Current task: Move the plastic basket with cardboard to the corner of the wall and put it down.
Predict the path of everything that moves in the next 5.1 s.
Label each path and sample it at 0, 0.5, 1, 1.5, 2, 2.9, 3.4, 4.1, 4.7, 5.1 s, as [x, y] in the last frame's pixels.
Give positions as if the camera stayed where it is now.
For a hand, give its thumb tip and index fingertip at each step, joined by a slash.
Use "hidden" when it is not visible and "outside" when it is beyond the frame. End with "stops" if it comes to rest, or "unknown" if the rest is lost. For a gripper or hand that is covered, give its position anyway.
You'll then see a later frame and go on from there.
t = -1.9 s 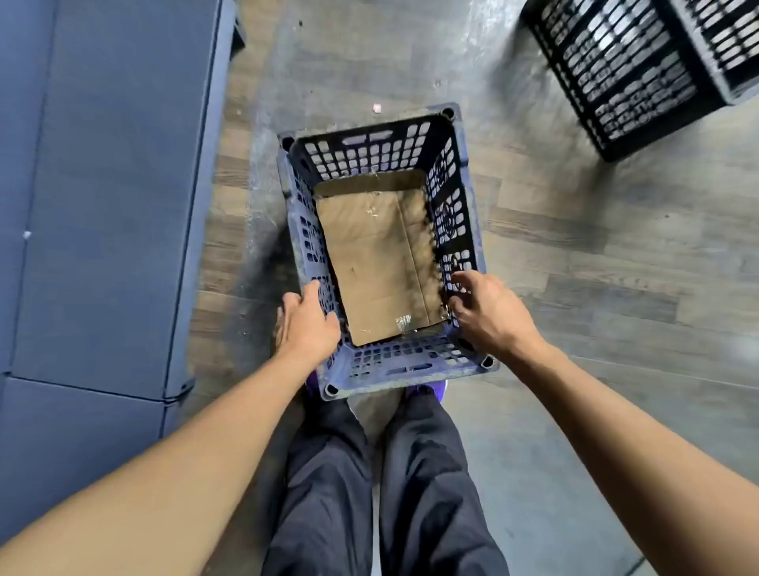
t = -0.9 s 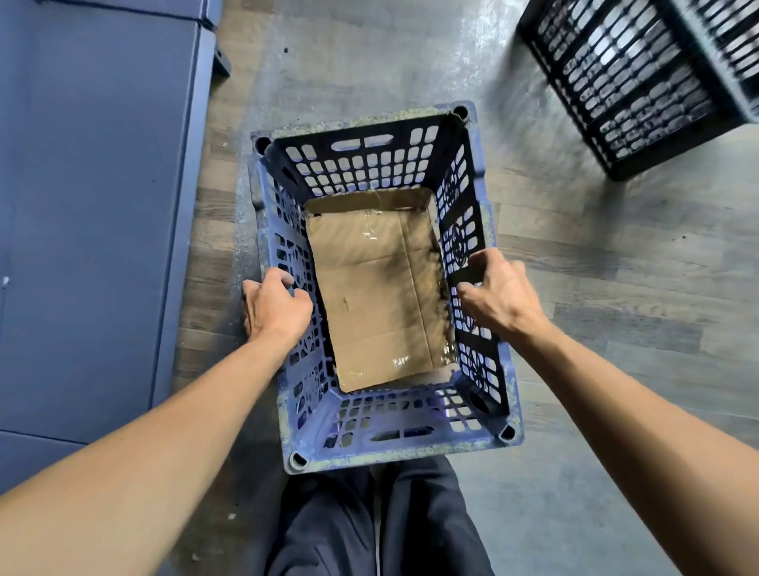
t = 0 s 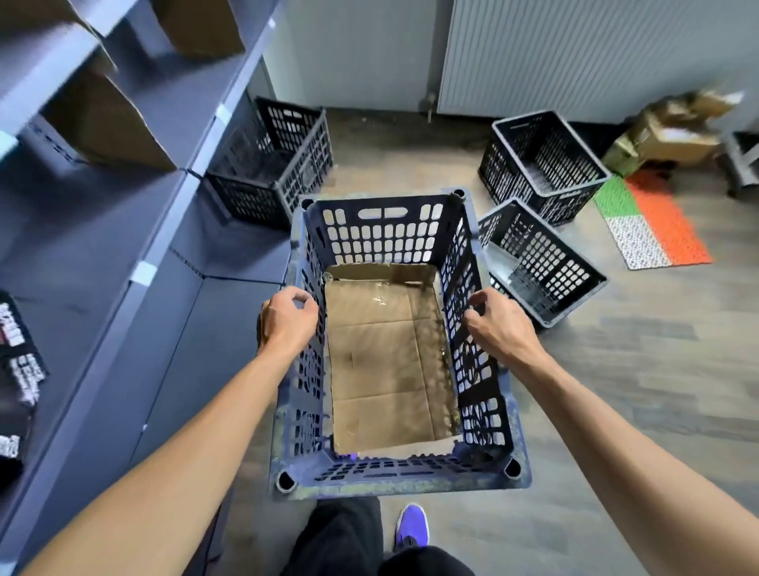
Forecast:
dark blue plastic basket lined with cardboard: [391, 350] [339, 288] [340, 210] [378, 132] [367, 76] [389, 18] outside outside [378, 10] [376, 52]
left hand: [309, 298]/[314, 300] [266, 206]/[271, 211] [267, 136]/[271, 142] [308, 76]/[311, 84] [314, 24]/[316, 32] outside outside outside [359, 20]/[359, 22] [364, 60]/[362, 69]
right hand: [472, 313]/[472, 304] [429, 239]/[431, 237] [419, 155]/[423, 157] [443, 83]/[443, 87] [425, 35]/[427, 40] outside outside outside outside [382, 35]/[380, 40]

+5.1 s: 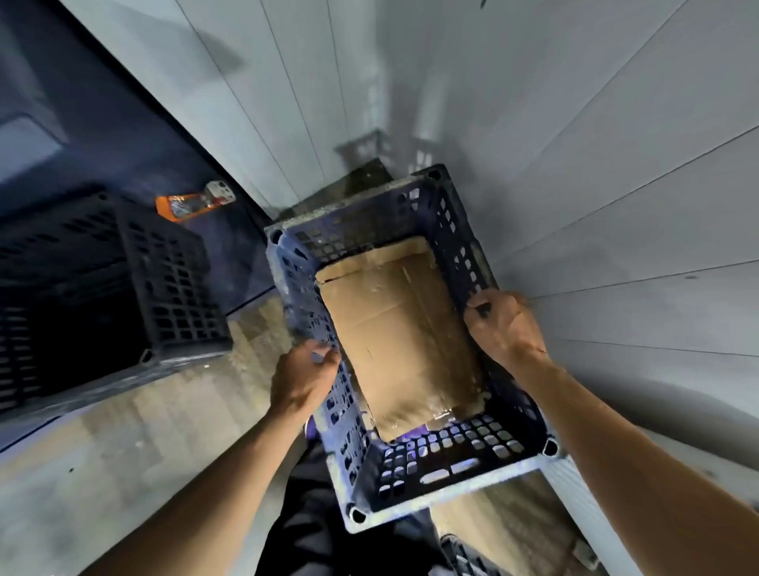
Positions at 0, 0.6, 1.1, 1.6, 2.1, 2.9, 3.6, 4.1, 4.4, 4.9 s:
dark blue plastic basket lined with cardboard: [401, 342] [403, 318] [403, 314] [413, 309] [421, 307] [431, 297] [430, 299] [426, 301] [425, 290] [425, 290]
left hand: [338, 346]/[330, 345] [373, 341]/[365, 343] [375, 356]/[367, 351] [355, 371]/[363, 353] [355, 359]/[365, 340] [379, 372]/[387, 360] [377, 373]/[384, 362] [377, 391]/[388, 374] [387, 448]/[404, 432] outside
right hand: [471, 312]/[465, 306] [446, 296]/[451, 287] [424, 349]/[420, 339] [396, 385]/[395, 375] [364, 388]/[381, 378] [406, 407]/[407, 395] [405, 428]/[407, 395] [395, 440]/[406, 414] [392, 482]/[413, 461] outside

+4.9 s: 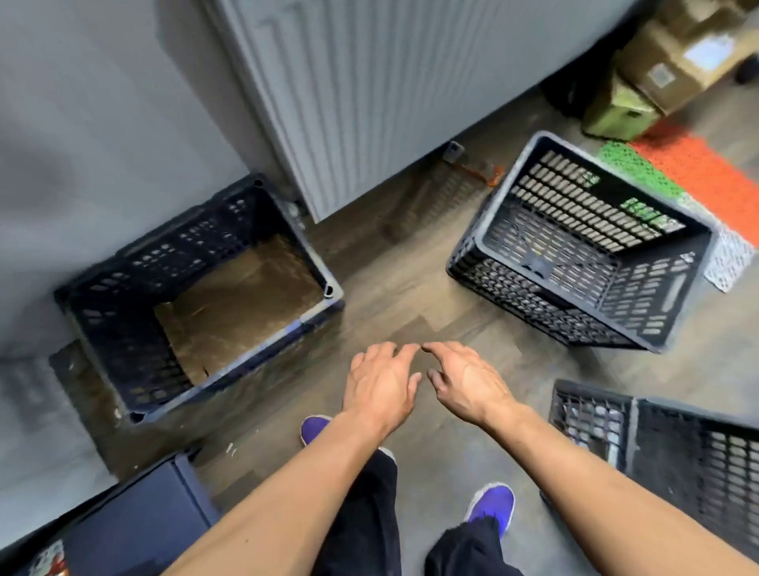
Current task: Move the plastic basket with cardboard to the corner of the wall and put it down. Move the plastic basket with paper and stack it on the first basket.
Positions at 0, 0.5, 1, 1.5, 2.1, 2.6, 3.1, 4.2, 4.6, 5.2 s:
black plastic basket with white paper: [664, 469] [664, 469] [664, 469] [664, 469] [664, 469] [669, 457] [697, 462] outside [736, 564] [542, 539]
left hand: [420, 369]/[417, 340] [662, 498]/[657, 454] outside outside/[755, 563] outside [678, 575]/[670, 550] [708, 552]/[710, 543] outside outside outside
right hand: [432, 368]/[425, 340] [665, 490]/[654, 452] outside outside/[757, 574] outside outside/[712, 561] outside/[753, 563] outside outside outside

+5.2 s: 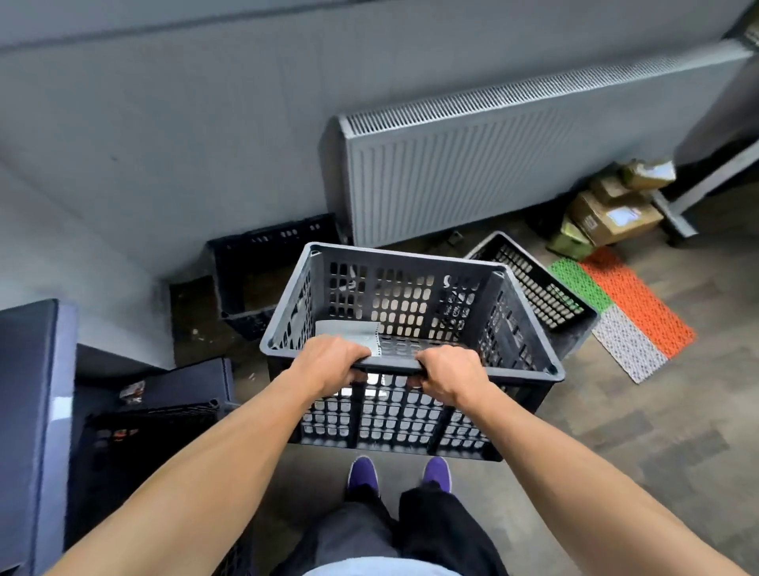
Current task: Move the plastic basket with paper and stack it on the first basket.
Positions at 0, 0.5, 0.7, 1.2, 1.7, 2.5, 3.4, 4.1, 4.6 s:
black plastic basket with white paper: [406, 344] [354, 286] [341, 261] [299, 235] [253, 221] [262, 215] [270, 230] [275, 237] [274, 238]
left hand: [368, 373]/[356, 367] [322, 324]/[316, 319] [307, 305]/[310, 298] [261, 273]/[267, 265] [210, 261]/[218, 254] [223, 263]/[233, 253] [249, 280]/[250, 276] [285, 269]/[283, 270] [274, 268]/[280, 268]
right hand: [415, 371]/[423, 374] [365, 309]/[378, 304] [354, 285]/[363, 280] [307, 254]/[318, 251] [249, 244]/[260, 243] [270, 239]/[270, 242] [280, 272]/[280, 270] [326, 261]/[328, 259] [321, 257]/[322, 256]

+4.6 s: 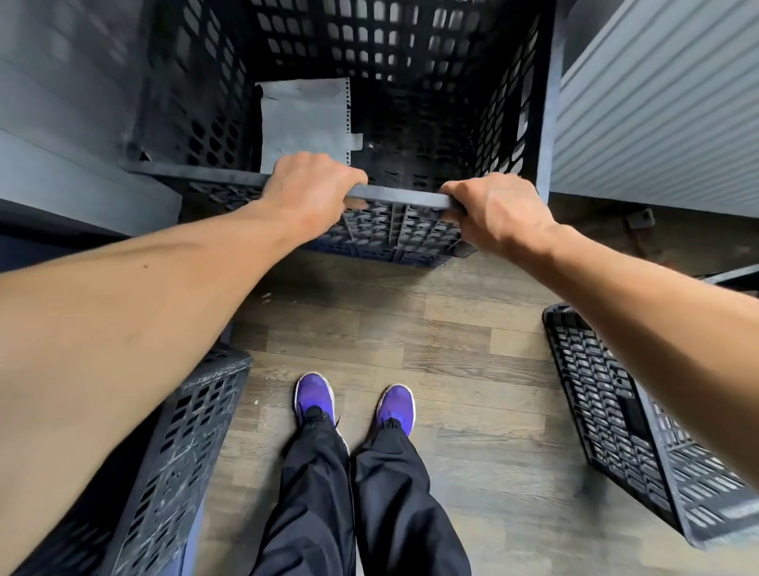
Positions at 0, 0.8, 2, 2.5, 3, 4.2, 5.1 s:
black plastic basket with white paper: [362, 113] [362, 106] [324, 110] [325, 80] [325, 63] [332, 53] [367, 54]
left hand: [338, 190]/[351, 194] [366, 193]/[342, 195] unknown
right hand: [446, 206]/[448, 204] [452, 206]/[445, 197] [262, 184]/[276, 183] [254, 173]/[276, 173] [254, 181]/[273, 185] [378, 158]/[390, 179] [480, 178]/[467, 209]

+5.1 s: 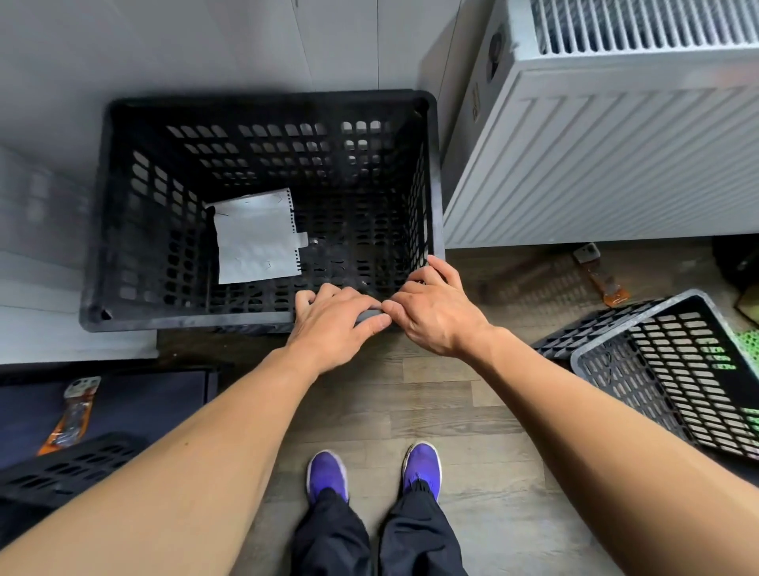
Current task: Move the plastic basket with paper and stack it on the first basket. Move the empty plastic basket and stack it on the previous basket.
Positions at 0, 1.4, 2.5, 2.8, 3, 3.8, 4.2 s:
black plastic basket with white paper: [275, 216] [257, 226] stops
empty black plastic basket: [664, 374] [664, 374] [664, 374] [679, 420] [669, 418] [690, 434] [681, 509]
left hand: [388, 311]/[384, 310] [543, 437]/[559, 402] [648, 469]/[659, 447] [607, 439]/[619, 430] [601, 430]/[608, 425] [678, 446]/[665, 438] [728, 513]/[704, 489]
right hand: [388, 298]/[392, 313] [592, 452]/[583, 419] [689, 505]/[686, 485] [646, 491]/[655, 473] [633, 489]/[639, 467] [710, 505]/[706, 513] [758, 565]/[745, 540]

